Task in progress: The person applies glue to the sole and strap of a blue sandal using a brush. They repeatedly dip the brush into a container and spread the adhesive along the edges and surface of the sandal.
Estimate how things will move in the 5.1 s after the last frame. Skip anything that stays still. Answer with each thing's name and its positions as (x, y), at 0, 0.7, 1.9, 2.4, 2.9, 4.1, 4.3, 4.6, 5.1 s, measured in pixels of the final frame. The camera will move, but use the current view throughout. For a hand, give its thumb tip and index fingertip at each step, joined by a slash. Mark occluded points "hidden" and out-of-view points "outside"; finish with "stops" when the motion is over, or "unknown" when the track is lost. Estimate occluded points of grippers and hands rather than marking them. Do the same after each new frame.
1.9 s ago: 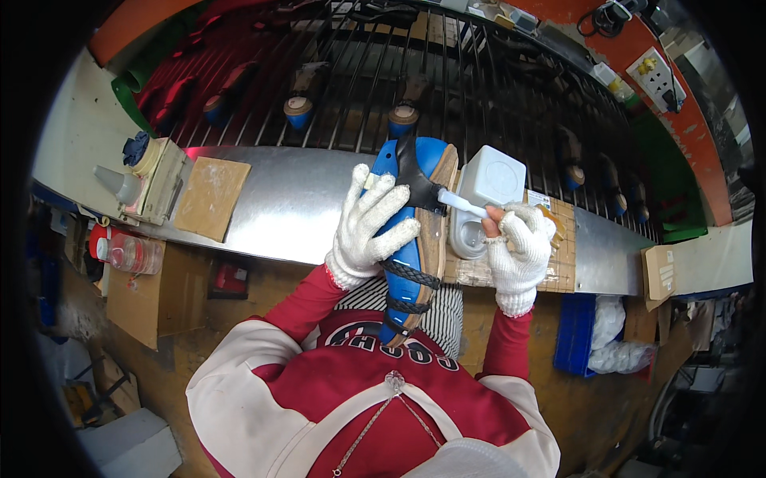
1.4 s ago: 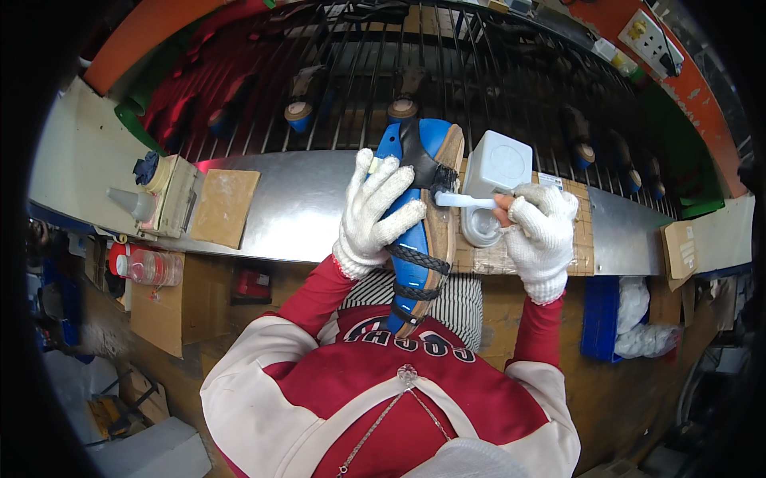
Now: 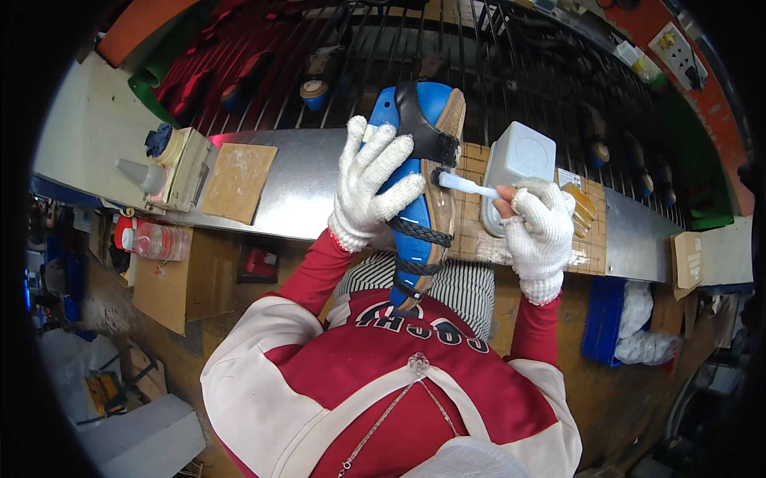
blue sandal with black straps: (424, 191) (423, 184) (413, 175) (412, 175) (409, 172) (446, 171) (448, 164) (450, 181) (453, 234)
white glue brush with black bristles: (469, 186) (477, 206) (465, 233) (466, 228) (466, 220) (484, 184) (481, 167) (479, 169) (489, 216)
left hand: (414, 189)/(423, 182) (425, 186)/(418, 166) (416, 174)/(401, 145) (410, 166)/(397, 139) (403, 164)/(392, 134) (435, 183)/(426, 143) (443, 212)/(438, 150) (444, 245)/(456, 193) (443, 290)/(464, 252)
right hand: (495, 208)/(501, 193) (495, 222)/(495, 214) (479, 253)/(482, 244) (477, 254)/(480, 246) (478, 243)/(483, 232) (495, 204)/(501, 190) (493, 187)/(499, 171) (489, 188)/(494, 171) (499, 228)/(502, 213)

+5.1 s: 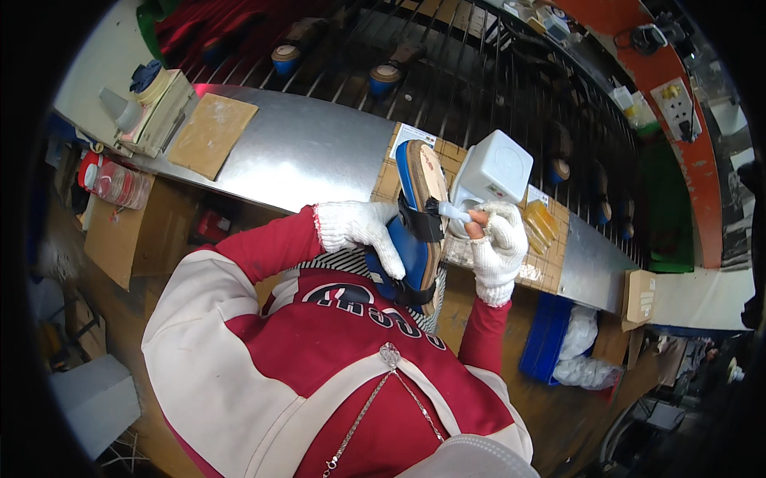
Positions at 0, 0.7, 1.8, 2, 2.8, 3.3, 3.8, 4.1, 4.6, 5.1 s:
blue sandal with black straps: (416, 225) (365, 198) (423, 192) (418, 190) (417, 178) (412, 164) (399, 155) (387, 149) (392, 152) (400, 159)
white glue brush with black bristles: (456, 214) (481, 224) (471, 168) (471, 152) (460, 177) (442, 205) (446, 170) (437, 210) (436, 196) (446, 193)
left hand: (398, 278)/(424, 245) (340, 162)/(372, 170) (422, 183)/(423, 165) (416, 183)/(415, 162) (411, 141)/(425, 149) (401, 119)/(421, 132) (379, 110)/(404, 119) (378, 114)/(386, 114) (388, 115)/(393, 115) (397, 105)/(418, 129)
right hand: (464, 227)/(470, 213) (493, 246)/(498, 245) (485, 194)/(492, 187) (486, 178)/(494, 171) (474, 194)/(480, 187) (458, 222)/(466, 211) (462, 191)/(459, 189) (459, 229)/(460, 224) (455, 214)/(460, 206) (461, 209)/(466, 197)

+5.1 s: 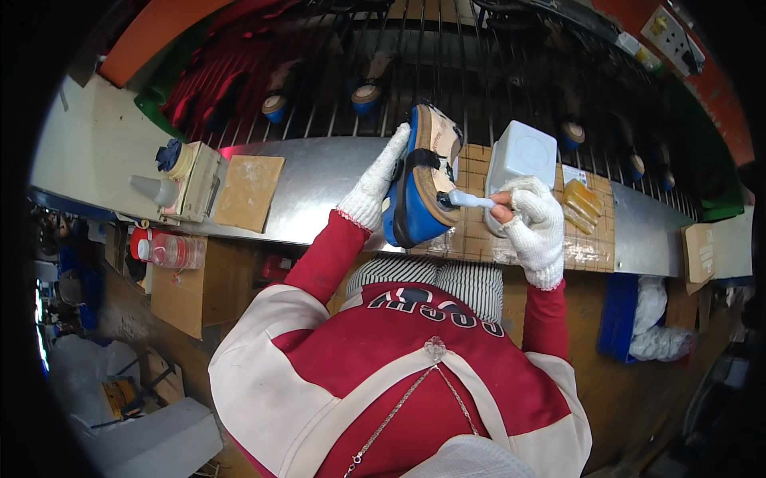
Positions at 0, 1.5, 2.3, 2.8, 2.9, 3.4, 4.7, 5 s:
blue sandal with black straps: (424, 177) (424, 190) (420, 192) (425, 191) (426, 190) (441, 193) (455, 98) (455, 98)
white glue brush with black bristles: (473, 201) (458, 216) (468, 241) (465, 213) (467, 205) (505, 120) (587, 247) (590, 228)
left hand: (404, 128)/(433, 143) (393, 148)/(438, 156) (404, 144)/(431, 154) (408, 159)/(425, 149) (410, 162)/(425, 148) (394, 173)/(446, 165) (346, 136)/(368, 134) (310, 156)/(337, 145)
right hand: (490, 213)/(493, 200) (482, 232)/(488, 222) (486, 243)/(491, 227) (488, 232)/(493, 221) (490, 229)/(495, 218) (525, 152)/(531, 150) (584, 259)/(573, 253) (586, 248)/(566, 247)

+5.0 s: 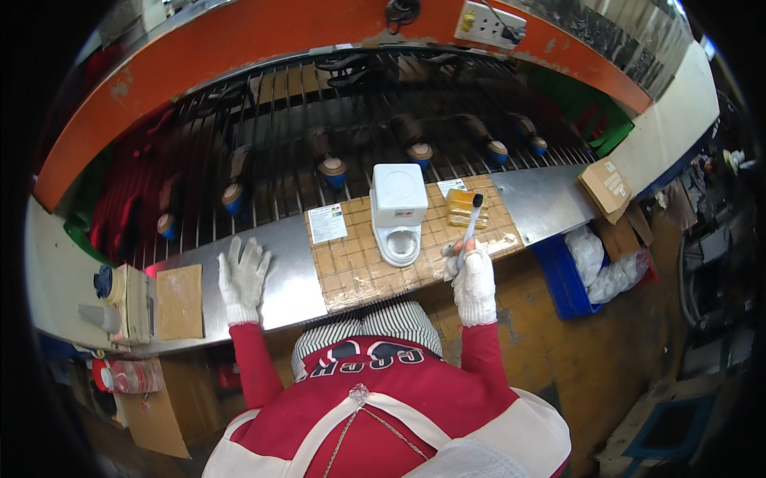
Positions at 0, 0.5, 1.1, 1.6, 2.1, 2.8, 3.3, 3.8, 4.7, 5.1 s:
blue sandal with black straps: (415, 145) (415, 145) (415, 145) (415, 145) (415, 145) (415, 145) hidden hidden (289, 191) (256, 240)
white glue brush with black bristles: (472, 222) (463, 213) (480, 214) (466, 198) (436, 141) (404, 157) (431, 147) (400, 141) (336, 134) (430, 260)
left hand: (219, 257)/(238, 240) (222, 251)/(242, 235) (223, 251)/(242, 237) (224, 255)/(243, 238) (230, 258)/(249, 241) (258, 249)/(287, 251) (261, 251)/(290, 259) (278, 268)/(306, 273) (236, 215)/(288, 212) (209, 243)/(266, 224)
right hand: (475, 240)/(458, 248) (468, 229)/(450, 240) (486, 229)/(466, 240) (473, 210)/(460, 223) (441, 154)/(431, 173) (404, 175)/(388, 196) (430, 163)/(417, 176) (401, 132)/(410, 137) (313, 185)/(339, 171) (434, 277)/(438, 273)

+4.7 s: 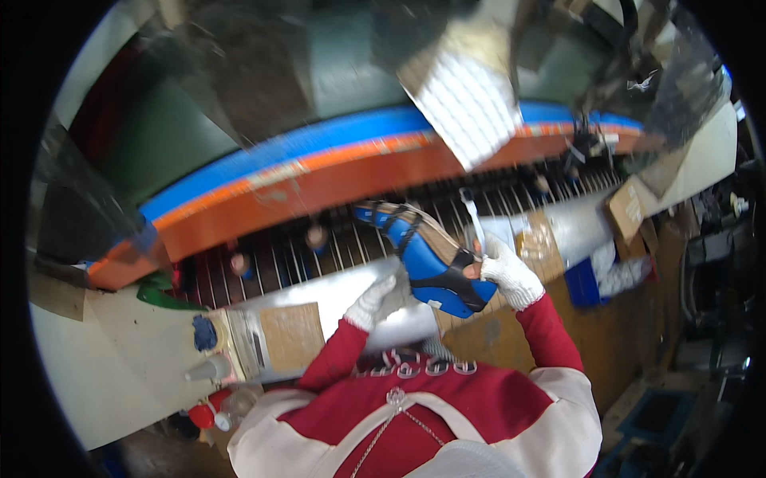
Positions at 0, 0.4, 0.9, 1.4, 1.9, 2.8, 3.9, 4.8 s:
blue sandal with black straps: (429, 257) (413, 302) (416, 318) (429, 336) (464, 308) (535, 283) (538, 270) (524, 272)
white glue brush with black bristles: (475, 220) (513, 296) (496, 276) (488, 275) (503, 280) (558, 254) (561, 280) (552, 285)
left hand: (386, 280)/(414, 263) (397, 323)/(413, 285) (442, 368)/(371, 304) (456, 346)/(408, 316) (454, 301)/(445, 269) (528, 283)/(547, 287) (527, 266)/(549, 268) (512, 259)/(533, 247)
right hand: (466, 268)/(474, 248) (516, 308)/(518, 304) (507, 284)/(508, 280) (500, 282)/(501, 278) (513, 285)/(509, 290) (565, 275)/(567, 263) (572, 284)/(574, 274) (564, 299)/(559, 296)

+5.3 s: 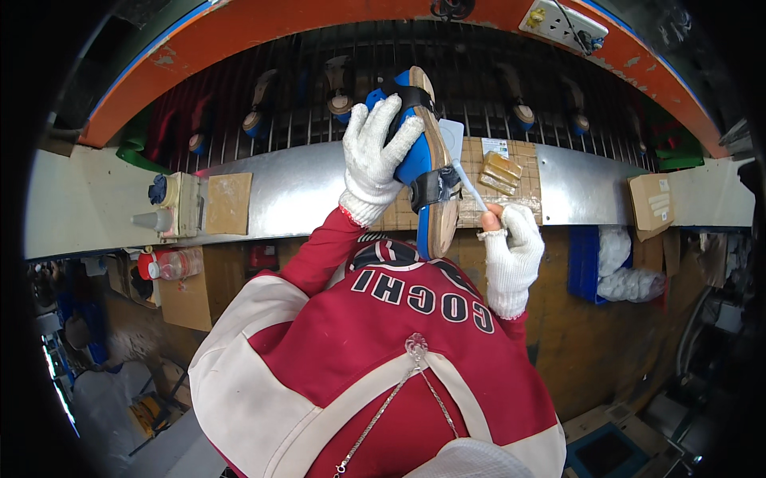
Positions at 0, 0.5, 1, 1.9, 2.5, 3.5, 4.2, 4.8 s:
blue sandal with black straps: (425, 161) (420, 157) (418, 157) (429, 156) (421, 189) (300, 182) (350, 183) (404, 176)
white glue brush with black bristles: (469, 186) (467, 200) (470, 168) (466, 157) (456, 138) (447, 199) (448, 202) (447, 138)
left hand: (417, 151)/(422, 121) (410, 141)/(413, 102) (410, 144)/(411, 105) (426, 200)/(423, 145) (419, 253)/(443, 199) (275, 170)/(319, 141) (305, 148)/(357, 143) (391, 149)/(400, 138)
right hand: (483, 214)/(488, 207) (481, 219)/(481, 213) (484, 195)/(491, 188) (474, 176)/(478, 161) (463, 150)/(465, 137) (461, 215)/(465, 213) (460, 211)/(459, 210) (472, 164)/(479, 151)

